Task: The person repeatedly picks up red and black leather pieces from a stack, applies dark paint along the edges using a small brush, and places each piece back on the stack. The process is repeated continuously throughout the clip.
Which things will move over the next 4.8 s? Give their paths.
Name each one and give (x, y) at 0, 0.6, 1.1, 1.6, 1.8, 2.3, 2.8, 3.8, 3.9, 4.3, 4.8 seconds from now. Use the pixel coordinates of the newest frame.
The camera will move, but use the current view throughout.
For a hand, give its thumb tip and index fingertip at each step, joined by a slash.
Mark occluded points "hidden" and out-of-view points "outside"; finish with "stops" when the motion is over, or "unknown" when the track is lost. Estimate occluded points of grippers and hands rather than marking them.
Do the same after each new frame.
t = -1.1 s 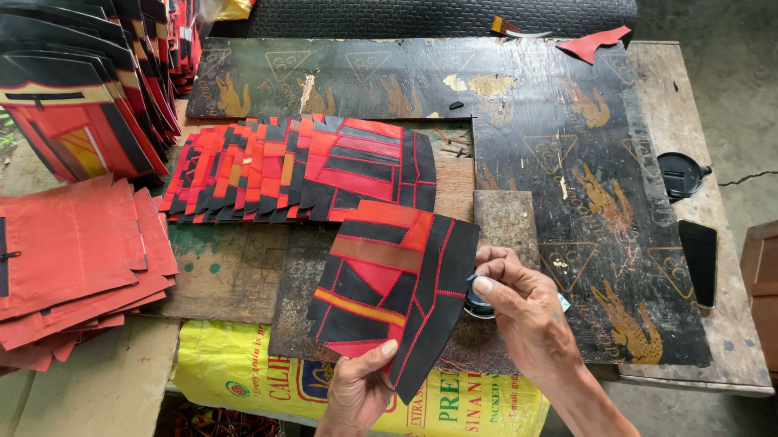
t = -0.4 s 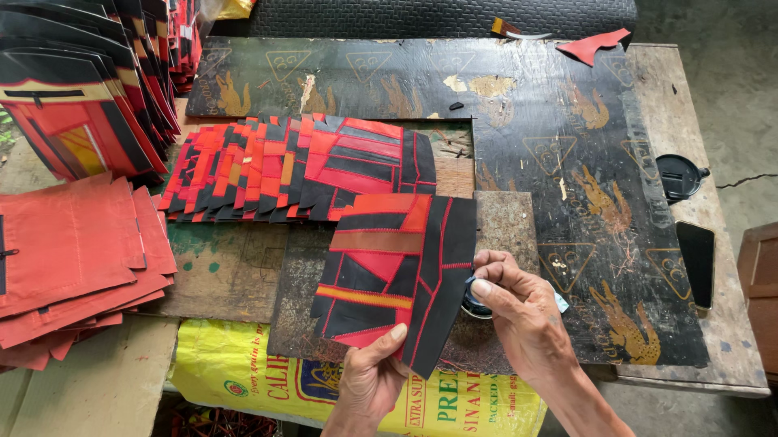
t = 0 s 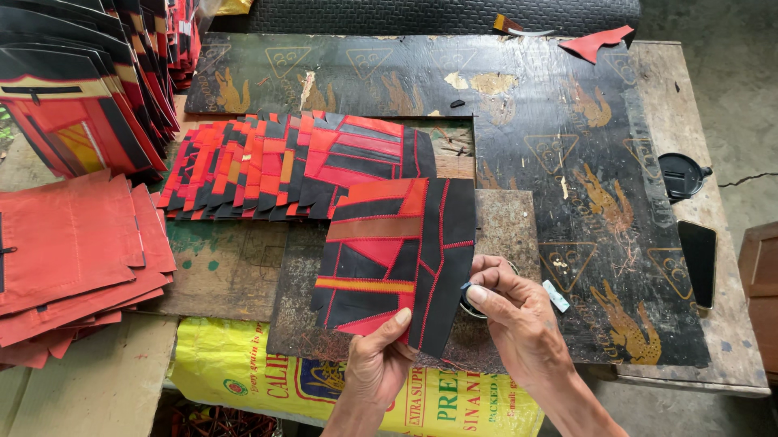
red and black patchwork leather panel with yellow stripe: (396, 261) (396, 251) (389, 240) (399, 256) (398, 252) (389, 251) (407, 276) (334, 179) (350, 168) (376, 168) (376, 172)
small dark paint applicator: (466, 290) (463, 290) (444, 323) (481, 245) (474, 259) (480, 294) (503, 222) (509, 271) (513, 271) (514, 272) (490, 278)
left hand: (401, 315)/(407, 302) (404, 303)/(408, 288) (399, 292)/(408, 290) (399, 306)/(407, 292) (400, 304)/(407, 291) (392, 303)/(399, 289) (393, 328)/(399, 297) (364, 228)/(357, 212) (378, 208)/(365, 188) (407, 190)/(405, 184) (368, 214)/(382, 219)
right hand: (480, 289)/(476, 285) (474, 296)/(469, 291) (458, 320)/(458, 316) (494, 247)/(484, 237) (484, 263)/(478, 258) (486, 299)/(482, 298) (516, 223)/(501, 215) (517, 278)/(516, 276) (520, 278)/(520, 275) (522, 279)/(521, 277) (494, 289)/(493, 279)

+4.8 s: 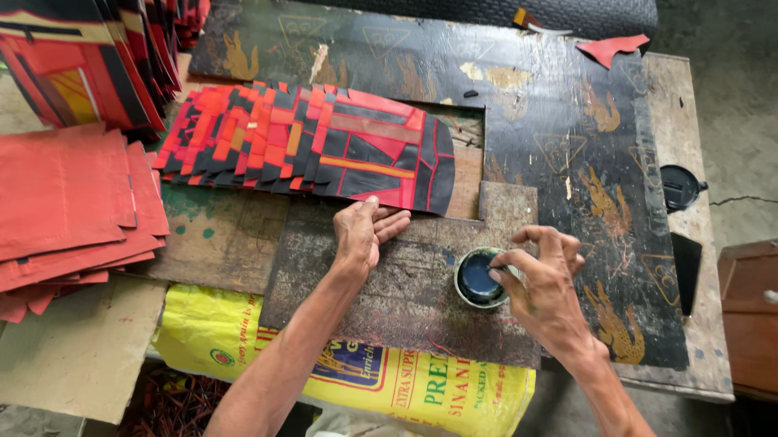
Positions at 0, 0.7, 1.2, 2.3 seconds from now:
red and black patchwork leather panel with red zippered back: (51, 194) (51, 194) (51, 194) (291, 205)
left hand: (373, 195)/(385, 201) (139, 244)/(135, 231) (6, 210)/outside (270, 281)/(213, 252)
right hand: (494, 278)/(495, 269) (492, 282)/(482, 272) (508, 264)/(509, 257) (490, 274)/(481, 266)

